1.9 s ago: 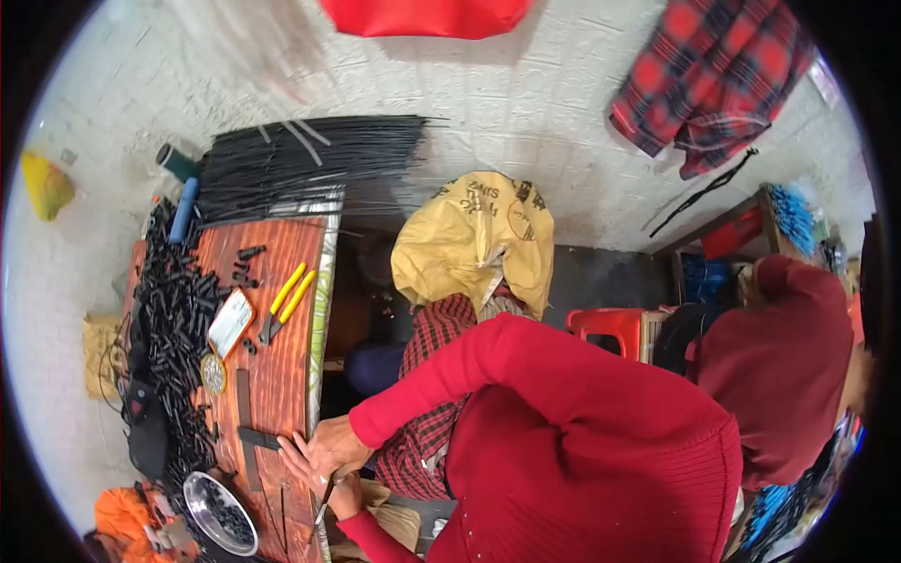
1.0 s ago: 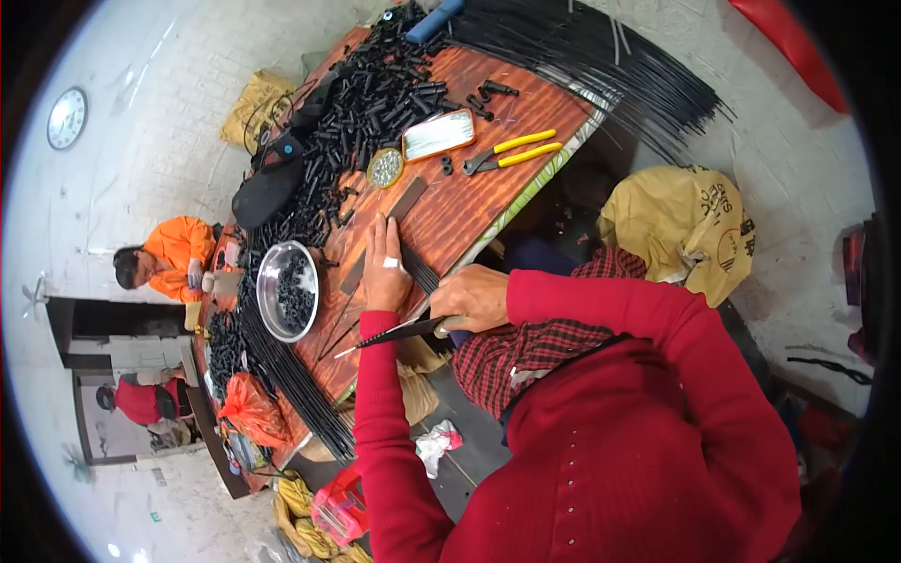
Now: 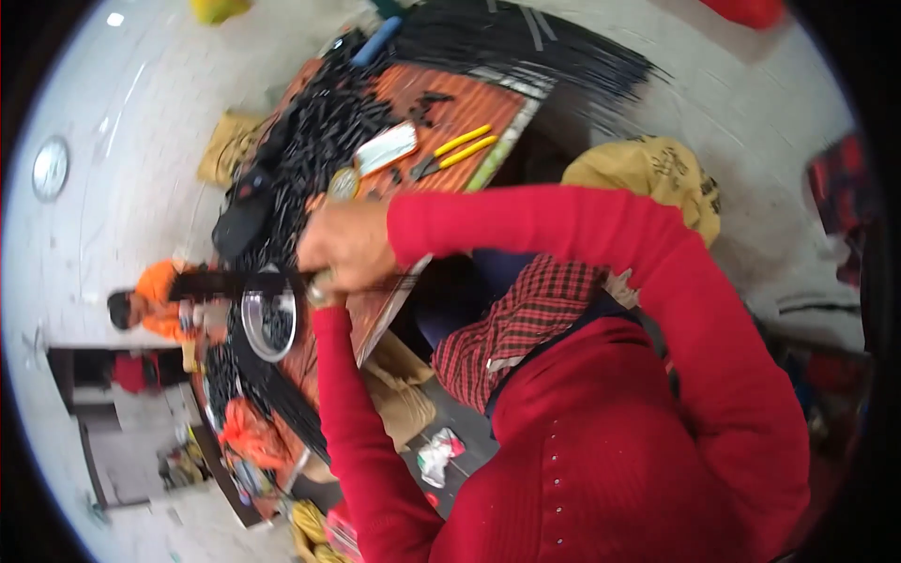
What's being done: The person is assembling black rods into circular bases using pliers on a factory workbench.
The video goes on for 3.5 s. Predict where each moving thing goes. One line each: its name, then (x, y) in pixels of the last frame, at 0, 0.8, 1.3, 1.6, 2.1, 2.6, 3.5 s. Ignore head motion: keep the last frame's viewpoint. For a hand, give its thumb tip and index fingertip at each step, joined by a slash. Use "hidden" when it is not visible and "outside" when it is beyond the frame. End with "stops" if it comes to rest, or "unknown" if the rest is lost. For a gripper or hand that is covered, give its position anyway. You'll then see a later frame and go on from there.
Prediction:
bundle of thin black hinged rods: (289, 284) (402, 276) (393, 274) (386, 264) (360, 293) (375, 285) (487, 393)
left hand: (325, 296)/(318, 288) (490, 359)/(499, 333) (493, 328)/(498, 326) (489, 324)/(491, 323) (434, 298)/(441, 288) (446, 298)/(453, 291) (500, 399)/(507, 391)
right hand: (323, 303)/(325, 274) (322, 241)/(341, 231) (319, 240)/(339, 237) (314, 232)/(337, 225) (423, 253)/(411, 288) (439, 275)/(437, 299) (506, 350)/(491, 327)

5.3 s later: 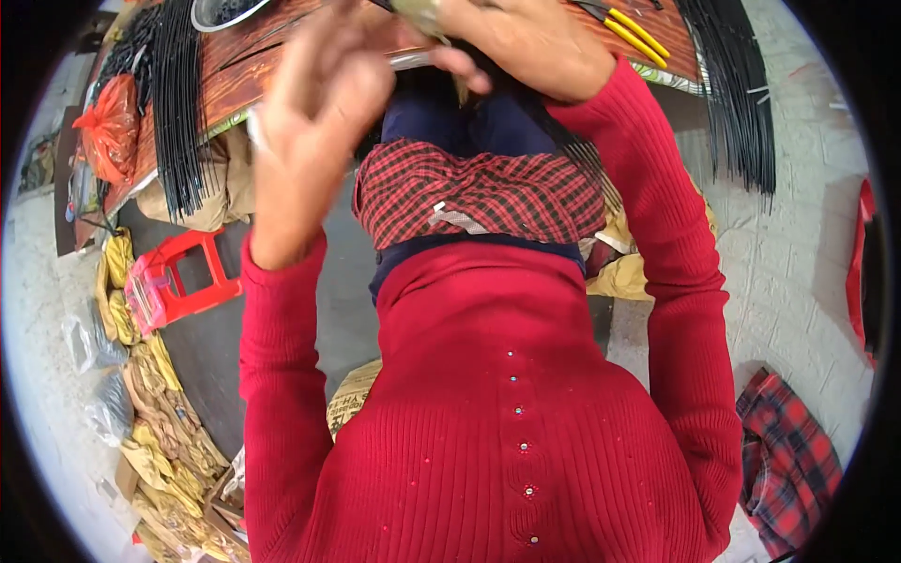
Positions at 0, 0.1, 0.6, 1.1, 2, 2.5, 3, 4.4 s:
bundle of thin black hinged rods: (507, 82) (477, 59) outside outside outside outside outside outside
left hand: (380, 88)/(368, 31) outside outside outside outside outside outside outside
right hand: outside/(423, 39) outside (476, 62)/(462, 66) (559, 34)/(535, 19) outside outside outside outside

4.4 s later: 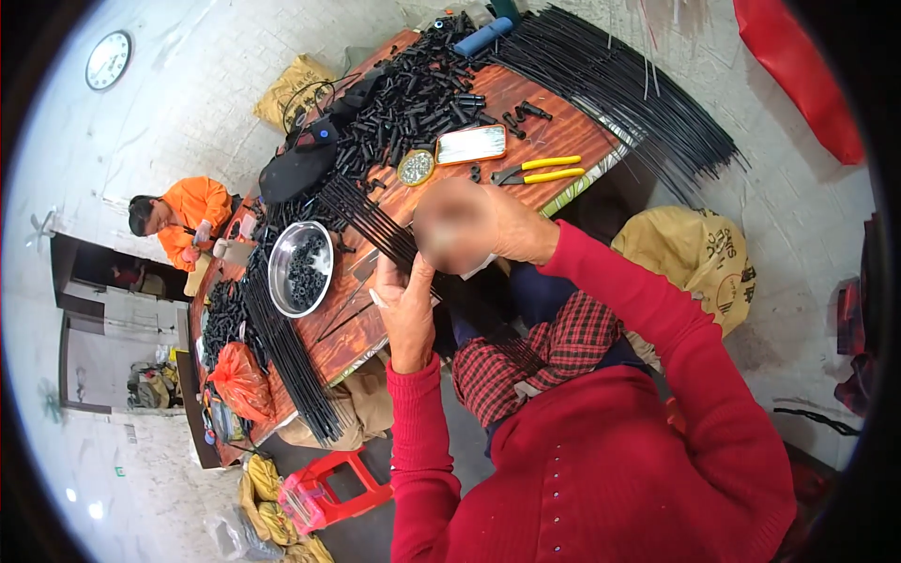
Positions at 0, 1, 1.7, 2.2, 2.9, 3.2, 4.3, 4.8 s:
thin silver wire: hidden (430, 223) (433, 218) (433, 216) (437, 216) (437, 217) (410, 214) (416, 201)
left hand: (430, 248)/(418, 226) (395, 238)/(404, 230) (395, 234)/(403, 223) (397, 233)/(400, 220) (400, 235)/(401, 223) (403, 234)/(405, 223) (417, 237)/(428, 230) (426, 229)/(432, 220)
right hand: (435, 237)/(422, 221) (425, 235)/(423, 229) (425, 234)/(421, 222) (427, 227)/(426, 218) (427, 229)/(427, 221) (427, 228)/(427, 221) (425, 212)/(429, 207) (422, 183)/(424, 178)

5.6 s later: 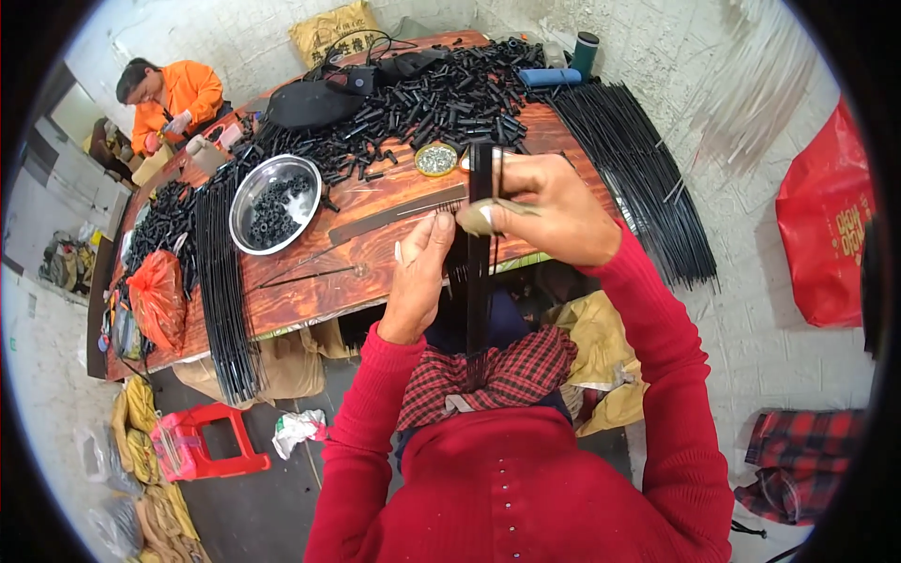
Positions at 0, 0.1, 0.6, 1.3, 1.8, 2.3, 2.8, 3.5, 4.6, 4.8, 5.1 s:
bundle of thin black hinged rods: (476, 281) (480, 314) (505, 457) (511, 450) (514, 434) (511, 418) (509, 419) (510, 419) (512, 418) (502, 415) (498, 416)
thin silver wire: (443, 207) (451, 218) (486, 305) (500, 295) (497, 286) (484, 275) (477, 276) (478, 273) stops
left hand: (440, 214)/(470, 212) (457, 229)/(476, 223) (497, 326)/(512, 310) (449, 305)/(458, 288) (458, 290)/(461, 275) (460, 280)/(461, 265) (455, 280)/(459, 266) (457, 279)/(460, 267) (461, 278)/(460, 270) (444, 274)/(444, 269) (441, 275)/(442, 271)
right hand: (479, 227)/(472, 211) (510, 283)/(502, 261) (529, 387)/(517, 354) (486, 349)/(472, 350) (482, 332)/(464, 334) (492, 296)/(460, 305) (479, 298)/(461, 290) (475, 295)/(462, 289) (477, 296)/(470, 293) (459, 291)/(454, 287) (453, 290)/(449, 288)

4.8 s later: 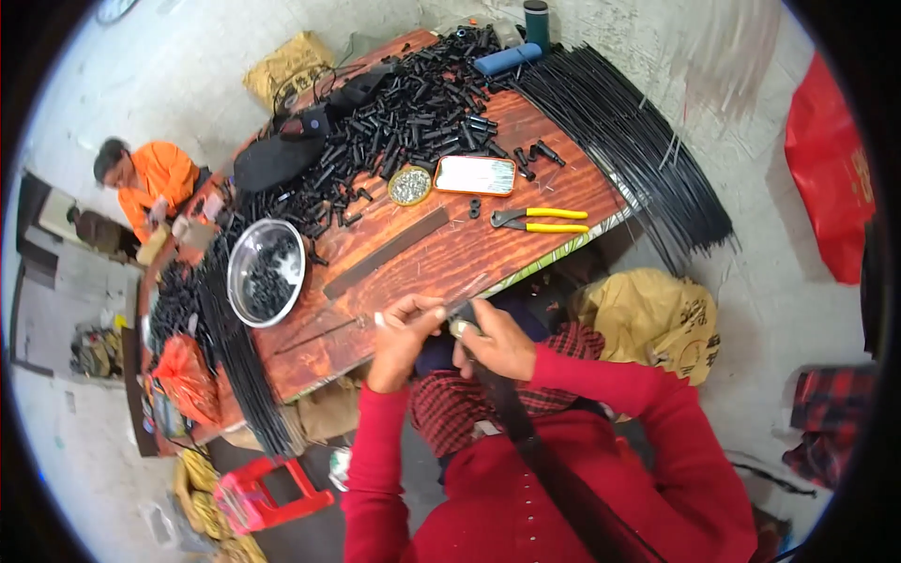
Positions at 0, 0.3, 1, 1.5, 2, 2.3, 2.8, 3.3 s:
bundle of thin black hinged rods: (524, 439) (523, 437) (518, 419) (514, 404) (512, 391) (519, 396) (513, 411) (509, 434)
thin silver wire: (471, 300) (470, 296) (467, 286) (467, 274) (468, 269) (477, 269) (461, 275) (463, 289)
black plastic tube with notched collar: hidden hidden hidden hidden hidden hidden (423, 267) (435, 295)
black plastic tube with flared end: hidden hidden hidden hidden hidden hidden (394, 273) (400, 298)
left hand: (439, 308)/(439, 302) (440, 305)/(441, 299) (353, 188)/(356, 183) (384, 162)/(376, 157) (369, 155)/(365, 160) (392, 166)/(380, 158) (414, 268)/(426, 268) (429, 297)/(437, 288)
right hand: (458, 324)/(454, 318) (454, 318)/(451, 316) (469, 306)/(465, 295) (471, 296)/(474, 297) (471, 291)/(474, 294) (480, 291)/(485, 297) (463, 304)/(459, 302) (460, 322)/(452, 314)

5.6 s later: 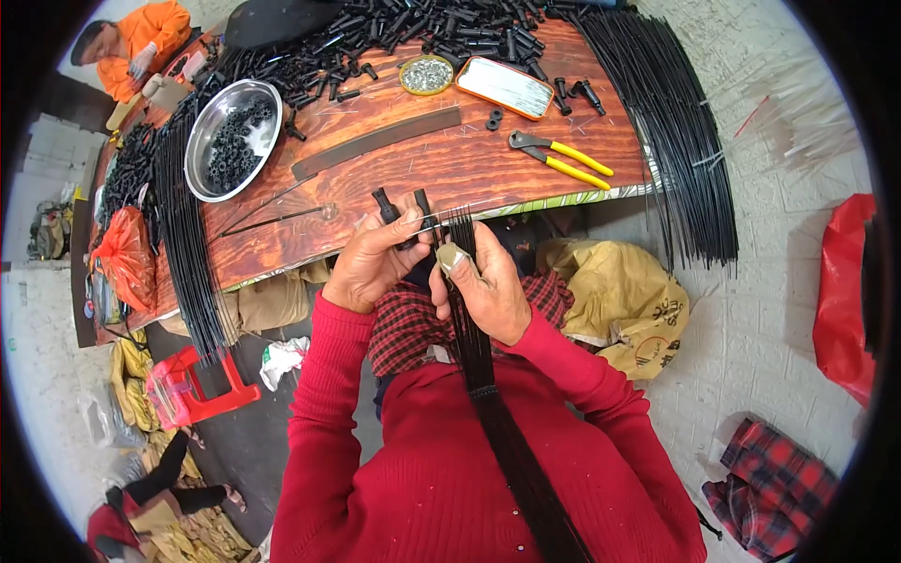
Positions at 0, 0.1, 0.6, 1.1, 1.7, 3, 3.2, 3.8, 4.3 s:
thin silver wire: (453, 213) (454, 212) (454, 212) (454, 212) (455, 212) (446, 216) (444, 221) (444, 229) (437, 228)
black plastic tube with notched collar: (425, 210) (425, 210) (424, 210) (424, 208) (426, 208) (413, 224) (408, 224) stops
black plastic tube with flared end: (387, 208) (387, 208) (379, 211) (384, 208) (386, 210) (370, 238) (361, 252) stops
left hand: (412, 208)/(423, 205) (411, 208)/(422, 205) (408, 215)/(422, 206) (408, 209)/(425, 199) (414, 212)/(429, 199) (397, 238)/(409, 223) (391, 240)/(407, 222) (407, 243)/(419, 226) (399, 250)/(404, 247)

